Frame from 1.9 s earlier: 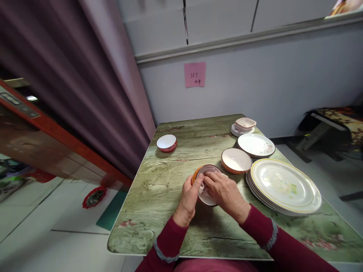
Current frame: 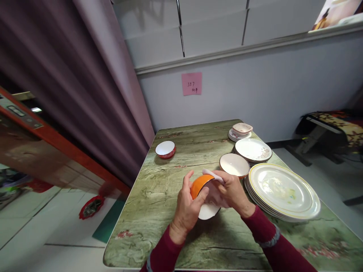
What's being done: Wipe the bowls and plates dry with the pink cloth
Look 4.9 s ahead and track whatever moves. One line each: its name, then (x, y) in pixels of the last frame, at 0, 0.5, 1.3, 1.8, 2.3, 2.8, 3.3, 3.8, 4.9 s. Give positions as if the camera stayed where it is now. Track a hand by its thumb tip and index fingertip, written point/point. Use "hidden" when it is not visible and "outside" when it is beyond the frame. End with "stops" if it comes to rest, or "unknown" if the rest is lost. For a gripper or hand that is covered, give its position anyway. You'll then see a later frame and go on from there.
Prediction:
orange bowl with white interior: (205, 196) (208, 188) (206, 187) (214, 182) (207, 192) (209, 185) (214, 184) (207, 189) hidden
pink cloth: (215, 186) (208, 210) (216, 190) (219, 194) (213, 191) (230, 181) (232, 180) (214, 188) (211, 183)
left hand: (207, 187)/(195, 171) (208, 194)/(194, 168) (204, 190)/(204, 180) (209, 187)/(205, 179) (202, 202)/(205, 186) (199, 187)/(200, 178) (213, 193)/(203, 181) (205, 201)/(205, 182) unknown
right hand: (214, 181)/(205, 174) (204, 184)/(196, 180) (221, 182)/(214, 171) (214, 179)/(212, 181) (223, 185)/(212, 174) (219, 182)/(219, 168) (218, 182)/(218, 170) (224, 183)/(213, 171) (207, 175)/(205, 175)

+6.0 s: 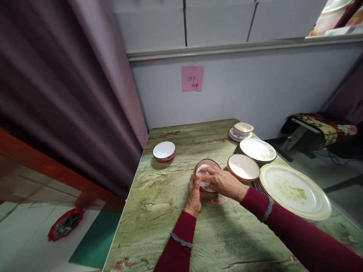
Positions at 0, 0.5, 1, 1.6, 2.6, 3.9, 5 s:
orange bowl with white interior: (208, 175) (206, 174) (208, 177) (210, 179) (209, 178) (215, 188) (212, 178)
pink cloth: (204, 178) (203, 181) (210, 174) (206, 172) (210, 178) (203, 175) (225, 179)
left hand: (198, 176)/(202, 168) (196, 175)/(202, 171) (200, 174)/(204, 171) (201, 175)/(204, 168) (201, 176)/(205, 171) (205, 181)/(208, 175) (210, 184)/(202, 170)
right hand: (209, 183)/(198, 179) (202, 181)/(198, 175) (214, 175)/(210, 175) (207, 171)/(204, 171) (215, 179)/(211, 179) (204, 173)/(201, 170) (222, 171)/(217, 166)

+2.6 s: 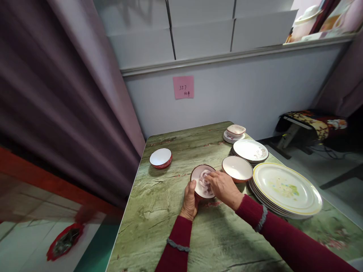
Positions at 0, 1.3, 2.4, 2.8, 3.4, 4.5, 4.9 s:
orange bowl with white interior: (204, 182) (210, 191) (206, 181) (201, 181) (197, 180) (202, 183) (202, 182)
pink cloth: (205, 181) (198, 179) (219, 181) (206, 175) (207, 191) (210, 180) (208, 190)
left hand: (196, 180)/(200, 175) (200, 185)/(204, 179) (204, 187)/(197, 174) (202, 187)/(198, 181) (195, 183)/(198, 183) (202, 186)/(201, 182) (201, 185)/(202, 188)
right hand: (210, 182)/(207, 183) (199, 178)/(196, 175) (215, 174)/(211, 169) (213, 174)/(202, 167) (204, 176)/(202, 180) (215, 173)/(204, 165) (208, 179)/(205, 181)

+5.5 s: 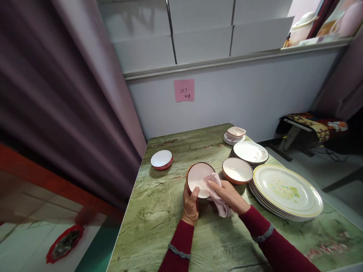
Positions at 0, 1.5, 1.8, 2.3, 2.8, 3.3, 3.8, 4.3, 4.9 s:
orange bowl with white interior: (201, 181) (206, 182) (208, 186) (208, 188) (206, 184) (205, 185) (212, 193) (216, 202) (213, 207)
pink cloth: (218, 196) (206, 188) (203, 185) (201, 185) (199, 189) (207, 177) (208, 176) (212, 188) (207, 189)
left hand: (198, 188)/(193, 175) (200, 185)/(202, 181) (196, 184)/(203, 181) (198, 185)/(204, 182) (195, 184)/(203, 181) (195, 183)/(201, 177) (203, 186)/(208, 177) (207, 192)/(211, 190) (204, 195)/(208, 187)
right hand: (209, 183)/(210, 189) (209, 190)/(205, 188) (201, 181)/(198, 182) (203, 180)/(197, 181) (201, 189)/(195, 188) (214, 179)/(208, 176) (212, 180)/(213, 163) (212, 196)/(206, 176) (214, 188)/(208, 174)

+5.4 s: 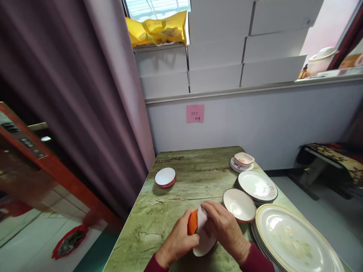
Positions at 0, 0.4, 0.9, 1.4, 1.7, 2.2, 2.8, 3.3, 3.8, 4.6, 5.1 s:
orange bowl with white interior: (201, 231) (201, 223) (195, 210) (205, 207) (206, 206) (201, 208) (210, 204) (202, 214) (203, 211) (204, 218) (207, 215)
pink cloth: (203, 219) (207, 215) (210, 210) (205, 228) (221, 203) (210, 211) (207, 223) (213, 207) (217, 203) (200, 214) (201, 218)
left hand: (197, 241)/(201, 220) (200, 229)/(202, 205) (195, 211)/(184, 187) (203, 214)/(194, 192) (203, 228)/(190, 194) (195, 219)/(196, 203) (201, 206)/(198, 198) (208, 225)/(197, 195) (206, 214)/(199, 197) (192, 203)/(200, 202) (194, 200)/(202, 203)
right hand: (213, 217)/(201, 205) (214, 220)/(202, 202) (203, 205)/(203, 193) (206, 206)/(195, 203) (216, 201)/(212, 191) (216, 201)/(206, 191) (207, 202)/(200, 201) (216, 210)/(208, 197) (214, 199)/(211, 186) (208, 214)/(197, 209) (199, 213)/(192, 215)

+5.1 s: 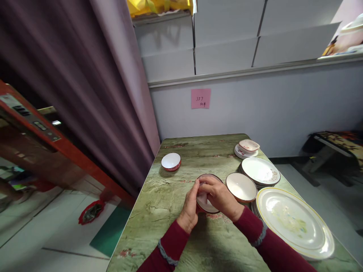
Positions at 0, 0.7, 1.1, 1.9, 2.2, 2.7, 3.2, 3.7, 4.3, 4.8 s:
orange bowl with white interior: (209, 194) (207, 190) (206, 183) (212, 205) (212, 206) (211, 211) (206, 186) (211, 188) (209, 186) (208, 181)
pink cloth: (204, 196) (204, 183) (199, 186) (213, 185) (208, 180) (205, 189) (219, 181) (212, 202) (217, 182) (226, 176)
left hand: (198, 181)/(206, 184) (199, 177)/(203, 181) (195, 173)/(202, 179) (208, 191)/(208, 192) (208, 190)/(209, 195) (211, 200)/(208, 197) (207, 186)/(201, 175) (211, 198)/(201, 174) (207, 197)/(204, 186) (204, 185)/(204, 183)
right hand: (203, 192)/(196, 194) (205, 181)/(201, 183) (202, 185)/(195, 185) (218, 171)/(219, 164) (214, 180)/(208, 170) (209, 191)/(203, 188) (211, 178)/(210, 178) (213, 184)/(207, 178) (223, 183)/(214, 171) (219, 178)/(216, 168)

